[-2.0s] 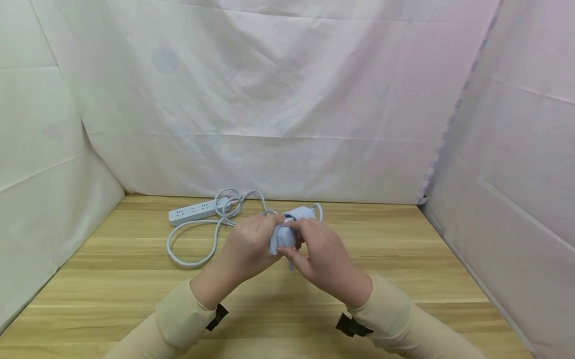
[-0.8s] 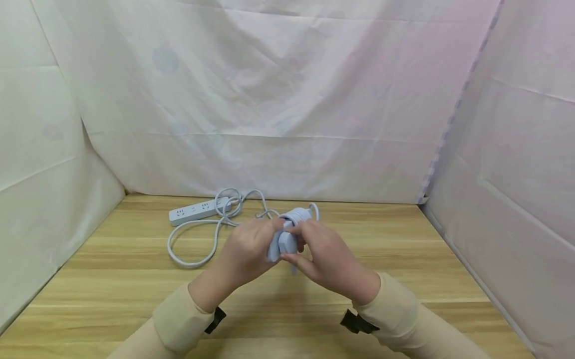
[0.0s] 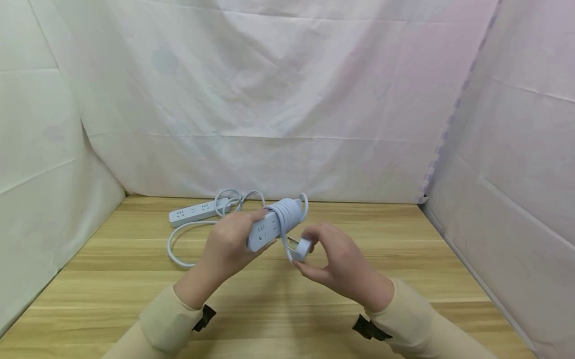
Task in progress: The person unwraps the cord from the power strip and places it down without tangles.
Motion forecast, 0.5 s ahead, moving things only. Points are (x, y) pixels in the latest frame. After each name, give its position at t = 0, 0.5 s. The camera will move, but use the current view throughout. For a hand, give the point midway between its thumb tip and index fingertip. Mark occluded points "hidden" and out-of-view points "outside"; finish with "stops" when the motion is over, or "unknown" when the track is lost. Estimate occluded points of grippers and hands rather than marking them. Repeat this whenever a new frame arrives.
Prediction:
right hand: (298, 251) (311, 251)

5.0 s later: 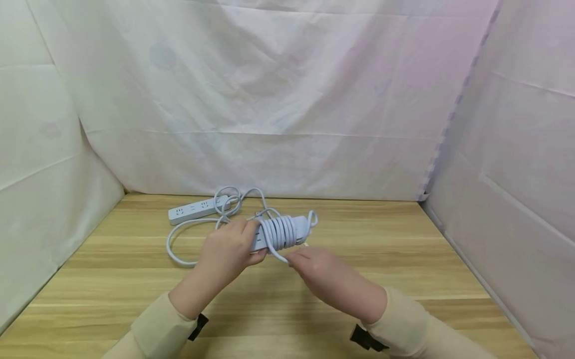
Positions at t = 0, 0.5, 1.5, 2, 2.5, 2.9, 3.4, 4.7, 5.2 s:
white power strip with cord and plug: (274, 233) (278, 243) (281, 256) (267, 240) (261, 236) (264, 241) (271, 251) (276, 244) (276, 240)
left hand: (260, 239) (263, 246) (264, 258) (252, 243) (247, 241) (251, 247) (257, 255) (264, 251) (264, 245)
right hand: (290, 264) (307, 254) (338, 242) (333, 261) (337, 267) (344, 241) (350, 213) (338, 233) (333, 240)

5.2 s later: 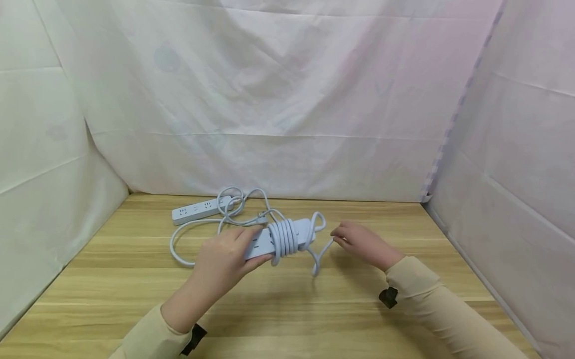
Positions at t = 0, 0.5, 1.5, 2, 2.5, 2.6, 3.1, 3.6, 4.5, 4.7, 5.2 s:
right hand: (334, 240) (331, 242) (325, 248) (301, 252) (296, 251) (295, 252) (290, 254) (294, 248) (312, 224) (319, 222) (330, 228)

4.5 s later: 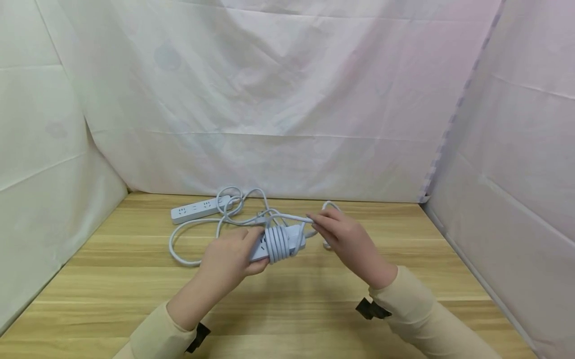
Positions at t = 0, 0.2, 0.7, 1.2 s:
white power strip with cord and plug: (273, 244) (274, 247) (268, 242) (258, 236)
left hand: (265, 248) (266, 250) (258, 246) (248, 242)
right hand: (311, 223) (317, 221) (329, 228) (338, 242)

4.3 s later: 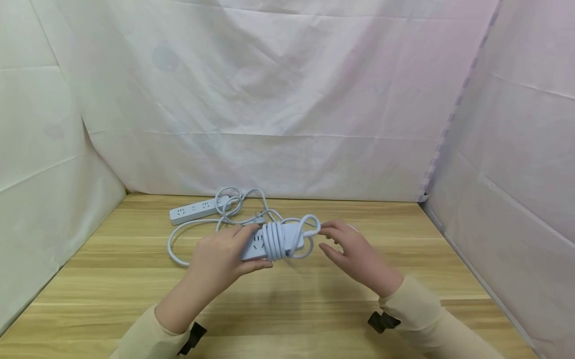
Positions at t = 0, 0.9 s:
right hand: (318, 242) (272, 259)

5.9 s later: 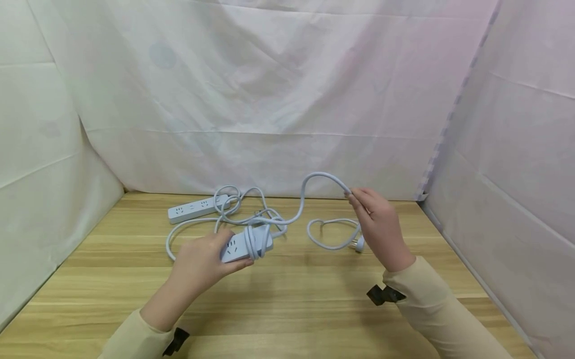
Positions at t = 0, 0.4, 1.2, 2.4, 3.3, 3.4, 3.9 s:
white power strip with cord and plug: (246, 244) (247, 249) (252, 240) (268, 238) (264, 235) (264, 235) (258, 229)
left hand: (240, 257) (241, 261) (247, 250) (264, 245) (260, 240) (261, 240) (256, 235)
right hand: (349, 197) (350, 197) (346, 216) (288, 246) (274, 243) (270, 244) (261, 246)

